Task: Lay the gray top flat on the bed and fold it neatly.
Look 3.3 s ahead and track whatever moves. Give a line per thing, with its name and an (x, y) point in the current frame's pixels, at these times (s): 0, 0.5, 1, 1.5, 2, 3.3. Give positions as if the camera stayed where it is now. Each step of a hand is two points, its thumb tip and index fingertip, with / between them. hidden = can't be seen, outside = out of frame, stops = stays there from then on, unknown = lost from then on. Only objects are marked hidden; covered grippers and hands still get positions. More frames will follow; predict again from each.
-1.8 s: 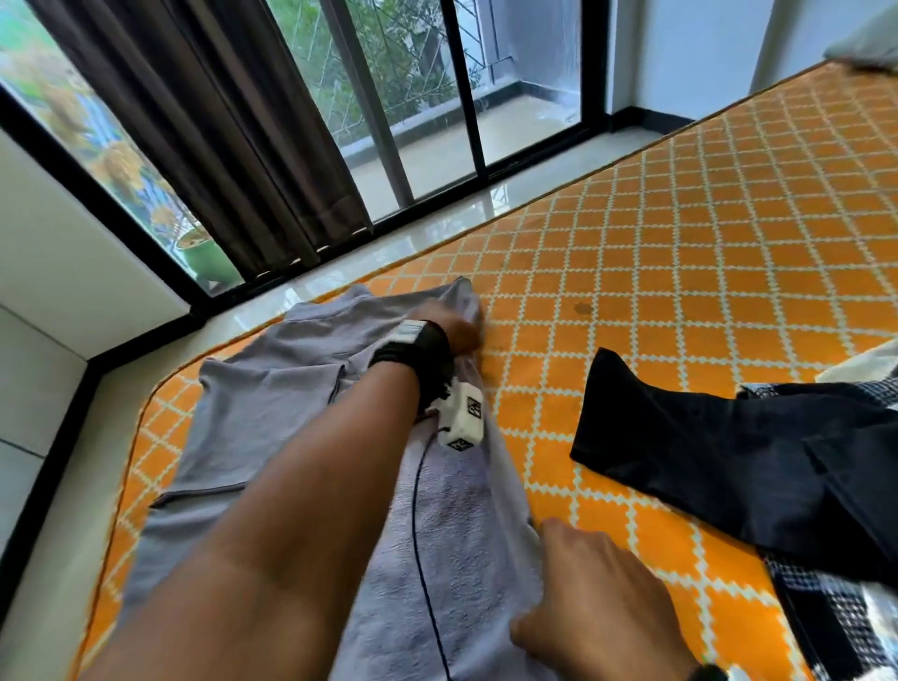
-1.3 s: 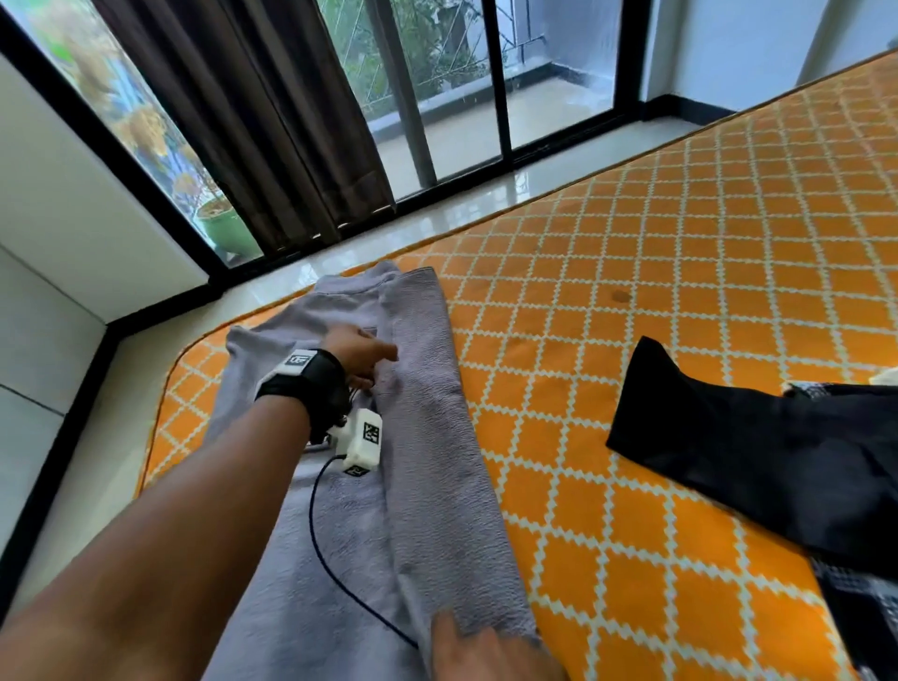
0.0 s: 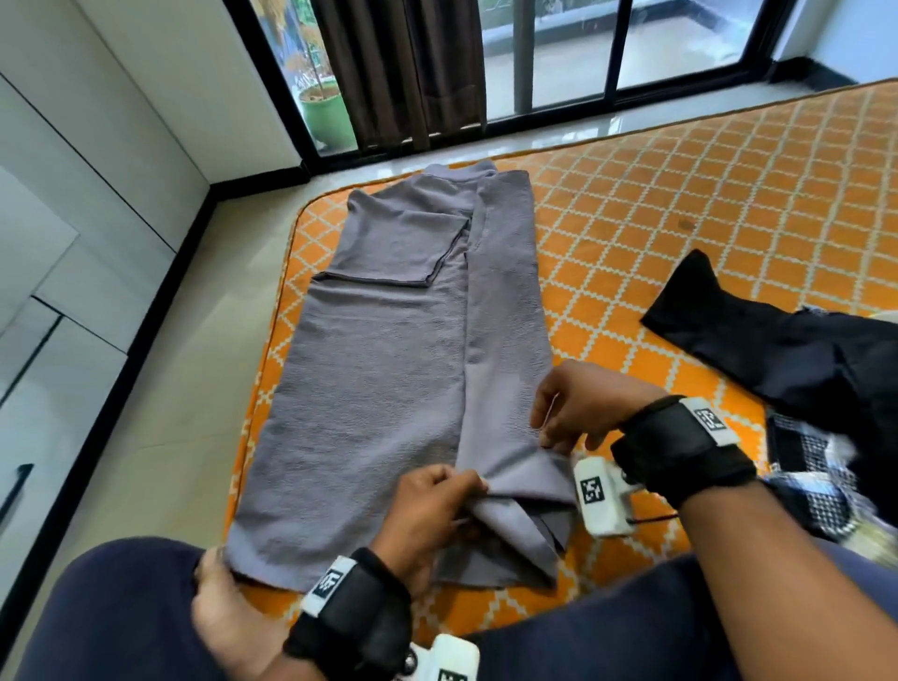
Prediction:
left hand: (486, 488)/(478, 492) (486, 543)/(441, 505) (519, 509)/(480, 462) (485, 530)/(463, 509) (447, 560)/(411, 535) (543, 554)/(535, 521)
right hand: (553, 441)/(542, 429) (534, 487)/(540, 450) (520, 482)/(528, 466) (517, 505)/(523, 475) (513, 507)/(521, 480) (531, 442)/(571, 430)

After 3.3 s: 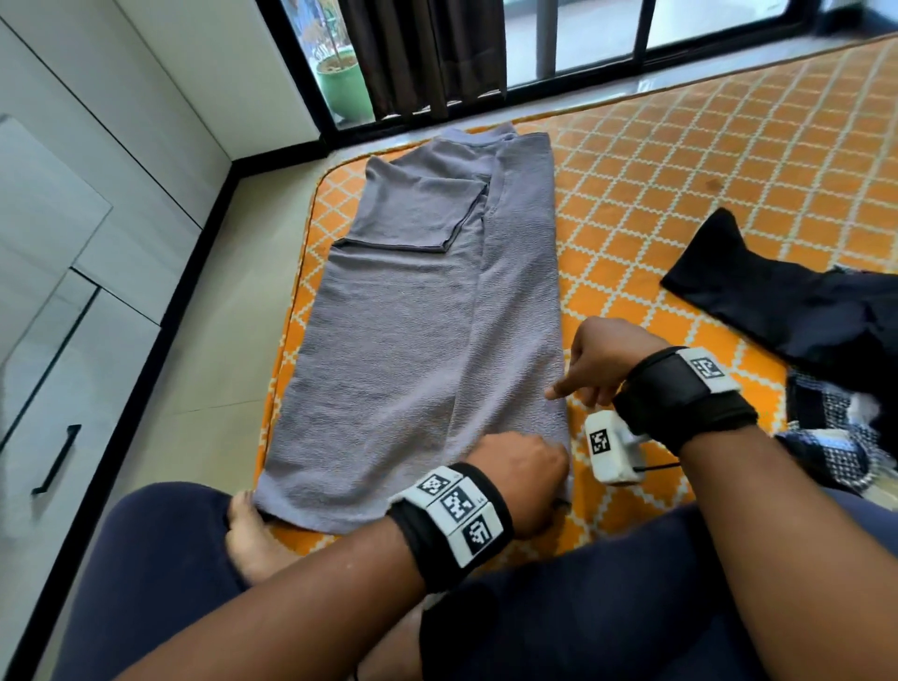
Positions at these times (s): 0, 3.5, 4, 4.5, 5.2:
gray button-up shirt: (432, 323) (504, 282) (505, 291) (433, 262) (447, 318)
right hand: (544, 398)/(584, 388) (433, 160)/(429, 127) (420, 173)/(423, 147) (445, 334)/(479, 297) (423, 473)/(483, 372)

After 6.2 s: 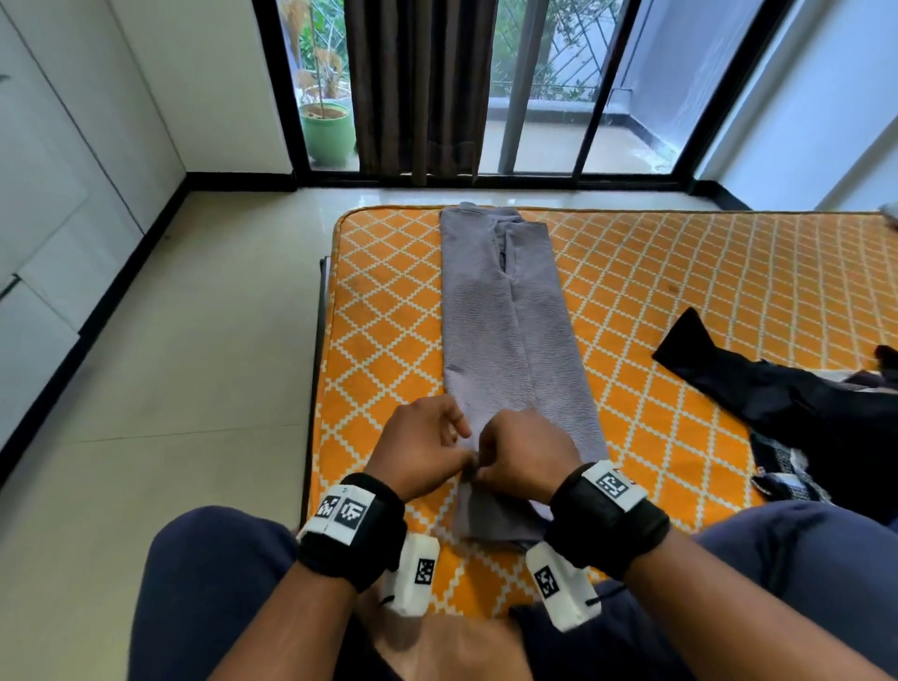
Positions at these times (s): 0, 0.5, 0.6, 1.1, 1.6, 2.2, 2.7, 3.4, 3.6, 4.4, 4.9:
gray button-up shirt: (509, 358) (505, 363) (505, 364) (507, 369) (507, 370) (507, 365) (505, 365) (512, 378) (516, 372) (509, 319) (518, 350)
left hand: (475, 458)/(463, 438) (466, 482)/(471, 445) (453, 473)/(462, 452) (462, 460)/(446, 449) (465, 441)/(424, 420) (470, 505)/(459, 491) (497, 470)/(480, 447) (458, 491)/(446, 479) (473, 484)/(448, 451) (463, 386)/(437, 392) (480, 445)/(445, 455)
right hand: (473, 472)/(494, 464) (488, 442)/(509, 445) (479, 450)/(504, 453) (493, 428)/(570, 405) (495, 413)/(591, 397) (533, 448)/(544, 444) (510, 449)/(531, 452) (566, 483)/(592, 440) (571, 470)/(577, 426) (549, 389)/(576, 392) (587, 446)/(613, 426)

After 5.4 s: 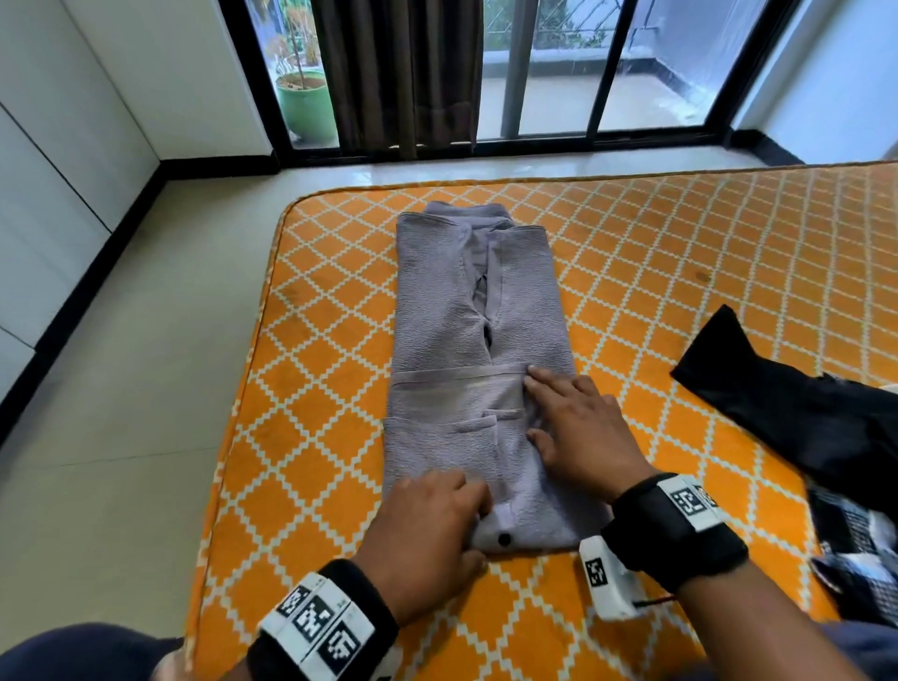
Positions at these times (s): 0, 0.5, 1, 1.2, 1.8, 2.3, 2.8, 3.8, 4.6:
gray button-up shirt: (481, 376) (481, 377) (484, 372) (482, 364) (504, 417) (503, 423) (500, 419) (496, 418) (506, 459)
left hand: (496, 548)/(489, 501) (453, 534)/(459, 490) (447, 490)/(455, 488) (441, 491)/(416, 496) (453, 467)/(441, 438) (426, 538)/(401, 482) (419, 419)/(429, 359) (458, 574)/(440, 403) (457, 567)/(445, 546)
right hand: (526, 435)/(523, 388) (542, 411)/(562, 377) (530, 527)/(525, 462) (559, 490)/(572, 482) (571, 443)/(573, 432) (593, 480)/(599, 459) (470, 509)/(487, 410) (529, 569)/(523, 414) (590, 530)/(580, 526)

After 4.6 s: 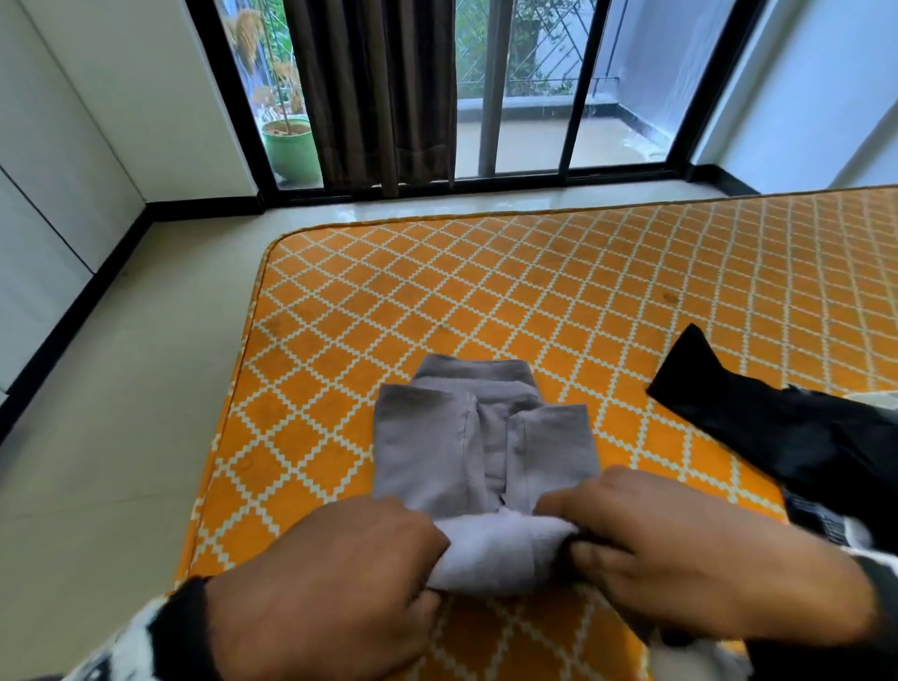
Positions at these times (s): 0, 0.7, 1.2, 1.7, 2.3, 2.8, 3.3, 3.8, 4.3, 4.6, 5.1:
gray button-up shirt: (484, 477) (499, 521) (493, 526) (493, 526) (494, 513) (491, 435) (496, 455) (501, 455) (522, 458) (539, 457) (531, 461)
left hand: (436, 587)/(426, 569) (410, 468)/(396, 436) (475, 609)/(452, 440) (420, 631)/(403, 427) (448, 585)/(457, 563) (406, 385)/(364, 366) (440, 510)/(381, 469) (399, 463)/(355, 422) (414, 429)/(404, 385) (433, 414)/(418, 371) (493, 496)/(483, 421)
right hand: (568, 544)/(560, 541) (576, 469)/(585, 455) (504, 631)/(504, 433) (544, 609)/(559, 420) (494, 658)/(497, 491) (516, 398)/(502, 377) (554, 430)/(552, 444) (591, 417)/(606, 426) (581, 411)/(615, 426) (619, 432)/(646, 438) (573, 426)/(604, 400)

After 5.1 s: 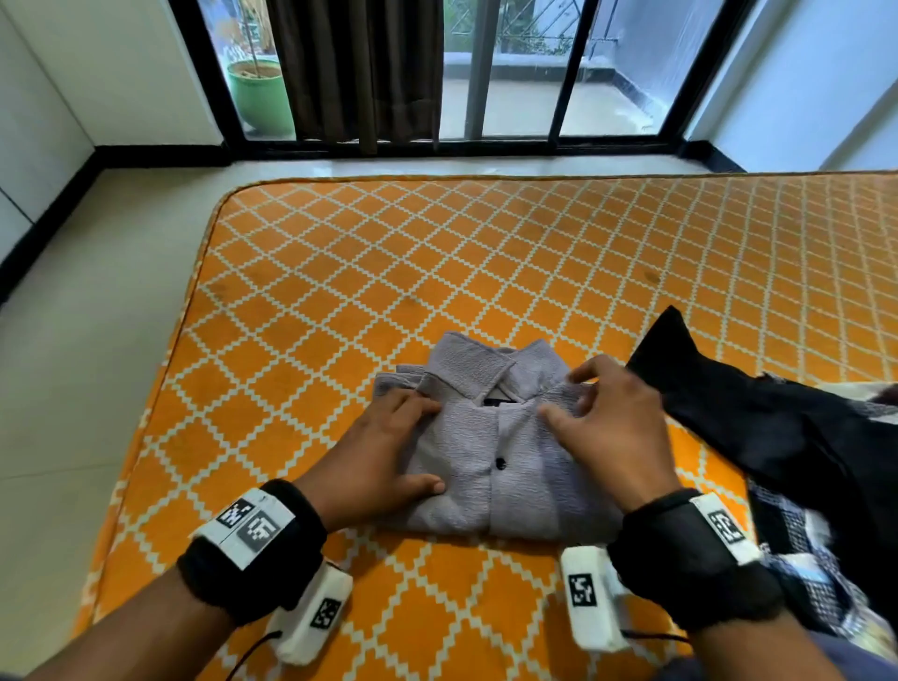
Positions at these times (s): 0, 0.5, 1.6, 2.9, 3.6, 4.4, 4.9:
left hand: (450, 484)/(444, 403) (446, 400)/(429, 354) (415, 377)/(436, 371) (447, 354)/(416, 354) (443, 346)/(425, 347) (437, 386)/(433, 369) (458, 357)/(455, 337)
right hand: (540, 411)/(574, 384) (525, 385)/(544, 340) (593, 362)/(597, 351) (561, 330)/(570, 374) (568, 342)/(585, 374) (595, 390)/(601, 383) (518, 377)/(541, 328)

